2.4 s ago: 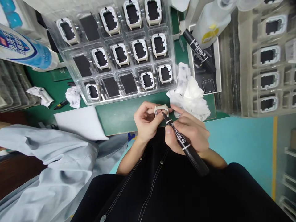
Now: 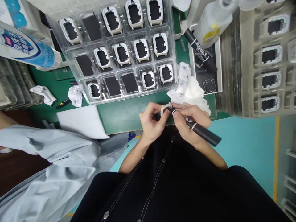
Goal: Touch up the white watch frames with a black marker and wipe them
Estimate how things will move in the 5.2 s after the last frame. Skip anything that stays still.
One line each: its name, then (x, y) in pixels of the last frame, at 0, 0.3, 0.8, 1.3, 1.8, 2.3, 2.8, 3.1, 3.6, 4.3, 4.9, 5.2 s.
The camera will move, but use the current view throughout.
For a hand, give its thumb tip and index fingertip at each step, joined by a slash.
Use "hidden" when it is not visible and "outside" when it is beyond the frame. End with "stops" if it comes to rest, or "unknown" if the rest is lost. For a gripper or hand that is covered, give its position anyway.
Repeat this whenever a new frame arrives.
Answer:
black marker: (194, 126) (199, 133) (193, 132) (196, 129) (199, 133) (194, 141) (191, 148) (191, 145) (192, 136) (215, 122) (199, 106) (210, 115)
white watch frame: (166, 110) (163, 110) (160, 111) (163, 110) (164, 109) (161, 109) (157, 112) (157, 112) (160, 111) (162, 112) stops
left hand: (171, 110)/(163, 112) (170, 112)/(159, 111) (164, 108)/(156, 110) (170, 108)/(160, 111) (170, 110)/(161, 109) (166, 110)/(159, 107) (162, 111)/(157, 108) (162, 110)/(156, 109) (166, 111)/(157, 109) (168, 110)/(160, 110) stops
right hand: (172, 114)/(175, 118) (175, 119)/(179, 122) (170, 119)/(174, 120) (174, 116)/(180, 117) (177, 120)/(182, 121) (173, 128)/(176, 129) (167, 134)/(171, 135) (167, 131)/(172, 132) (173, 124)/(177, 125) (203, 105)/(206, 99) (187, 104)/(183, 99) (199, 107)/(199, 103)

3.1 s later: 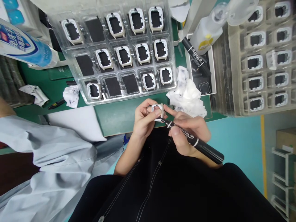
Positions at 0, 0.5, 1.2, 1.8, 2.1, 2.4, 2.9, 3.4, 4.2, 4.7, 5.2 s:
black marker: (193, 140) (193, 133) (212, 120) (196, 106) (207, 114) (209, 114) (206, 103) (230, 106) (191, 115) (189, 115) (188, 115)
white watch frame: (158, 112) (160, 111) (162, 112) (162, 111) (162, 112) (163, 113) (164, 112) (164, 113) (166, 112) stops
stained white cloth: (186, 94) (186, 94) (186, 94) (183, 91) (186, 95) (187, 95) (186, 94) (193, 96) (186, 93) stops
left hand: (163, 109)/(157, 109) (166, 110)/(157, 109) (168, 110)/(159, 110) (168, 110)/(160, 111) (169, 110)/(160, 111) (169, 111)/(161, 111) (170, 110)/(162, 111) (170, 111)/(162, 111) (174, 113)/(164, 111) (171, 112)/(164, 112) (170, 112)/(165, 113)
right hand: (169, 129)/(175, 129) (175, 121)/(178, 122) (200, 105)/(203, 99) (185, 104)/(182, 100) (196, 107)/(196, 103) (196, 107)/(201, 100) (197, 100)/(193, 97) (218, 95)/(221, 96) (175, 110)/(176, 111) stops

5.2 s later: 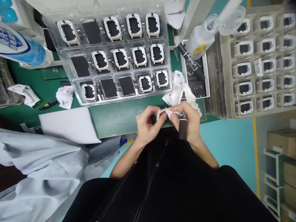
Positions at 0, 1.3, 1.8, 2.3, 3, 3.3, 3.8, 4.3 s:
black marker: (183, 117) (203, 116) (194, 116) (192, 116) (193, 117) (193, 116) (197, 116) (182, 114)
white watch frame: (162, 115) (159, 113) (159, 115) (106, 89) (110, 91) stops
white watch frame: (145, 83) (145, 83) (145, 83) (145, 83) (145, 83) (149, 88) (160, 107) (163, 110)
left hand: (166, 114)/(161, 115) (166, 111)/(157, 112) (166, 113)/(158, 114) (106, 85)/(98, 84) (148, 88)/(143, 77) (150, 88)/(145, 92) (172, 106)/(167, 103) (171, 110)/(169, 108)
right hand: (171, 113)/(170, 114) (190, 110)/(193, 112) (186, 108)/(188, 104) (185, 106)/(186, 102) (185, 107)/(186, 104) (186, 107)/(185, 104) (188, 109)/(187, 105) (171, 111)/(167, 105)

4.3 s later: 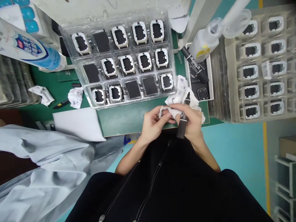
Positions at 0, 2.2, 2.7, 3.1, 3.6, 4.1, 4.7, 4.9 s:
black marker: (184, 117) (191, 116) (217, 120) (215, 118) (221, 126) (227, 127) (209, 123) (213, 126)
white watch frame: (165, 112) (168, 114) (165, 114) (166, 114) (182, 124) (180, 130) (185, 138) (185, 137)
stained white cloth: (183, 99) (180, 99) (182, 104) (183, 104) (184, 103) (187, 106) stops
left hand: (173, 112)/(172, 110) (178, 115)/(175, 116) (174, 114)/(174, 111) (174, 115)/(174, 112) (189, 128)/(193, 126) (175, 128)/(188, 125) (181, 135)/(193, 133) (182, 136)/(194, 132)
right hand: (173, 113)/(169, 107) (179, 109)/(177, 110) (201, 112)/(206, 110) (200, 111)/(207, 108) (198, 116)/(210, 115) (204, 120)/(222, 114) (189, 124)/(196, 119) (193, 129)/(203, 121)

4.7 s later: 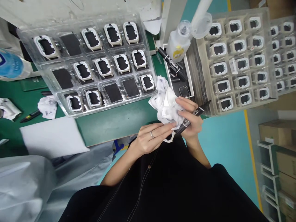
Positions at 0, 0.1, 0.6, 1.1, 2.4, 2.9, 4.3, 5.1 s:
black marker: (191, 118) (194, 121) (198, 112) (184, 115) (165, 115) (167, 116) (169, 114) (171, 111)
white watch frame: (169, 136) (169, 135) (149, 119) (147, 112) (147, 116) (150, 117) (149, 115) (145, 115)
stained white cloth: (167, 104) (167, 104) (170, 104) (163, 105) (160, 105) (161, 105) (159, 103) (159, 100)
left hand: (166, 134)/(176, 130) (168, 134)/(177, 129) (156, 119)/(157, 114) (155, 112)/(155, 112) (156, 115)/(156, 121) (157, 115)/(158, 124) (157, 116)/(157, 117) (153, 117)/(155, 114)
right hand: (173, 121)/(178, 116) (177, 126)/(184, 117) (187, 111)/(193, 107) (169, 113)/(168, 108) (151, 122)/(147, 113) (152, 123)/(149, 115) (157, 112)/(166, 112) (165, 107)/(168, 106)

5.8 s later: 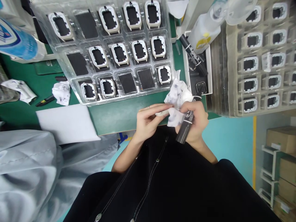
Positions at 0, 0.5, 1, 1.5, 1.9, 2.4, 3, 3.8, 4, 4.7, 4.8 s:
black marker: (187, 122) (186, 119) (196, 101) (212, 108) (206, 108) (202, 128) (189, 131) (180, 127) stops
white watch frame: (162, 113) (163, 112) (157, 109) (155, 108) (155, 107) (156, 107) (156, 107) (158, 107) stops
left hand: (169, 112)/(172, 107) (169, 112)/(173, 107) (165, 107)/(165, 104) (162, 104)/(162, 103) (162, 104)/(162, 100) (165, 104)/(161, 99) (164, 105)/(160, 99) (162, 107)/(161, 99) stops
right hand: (173, 116)/(179, 114) (175, 113)/(178, 111) (180, 98)/(186, 91) (189, 106)/(201, 94) (184, 106)/(194, 97) (194, 139)/(194, 102) (168, 121)/(175, 121) (161, 117)/(165, 116) stops

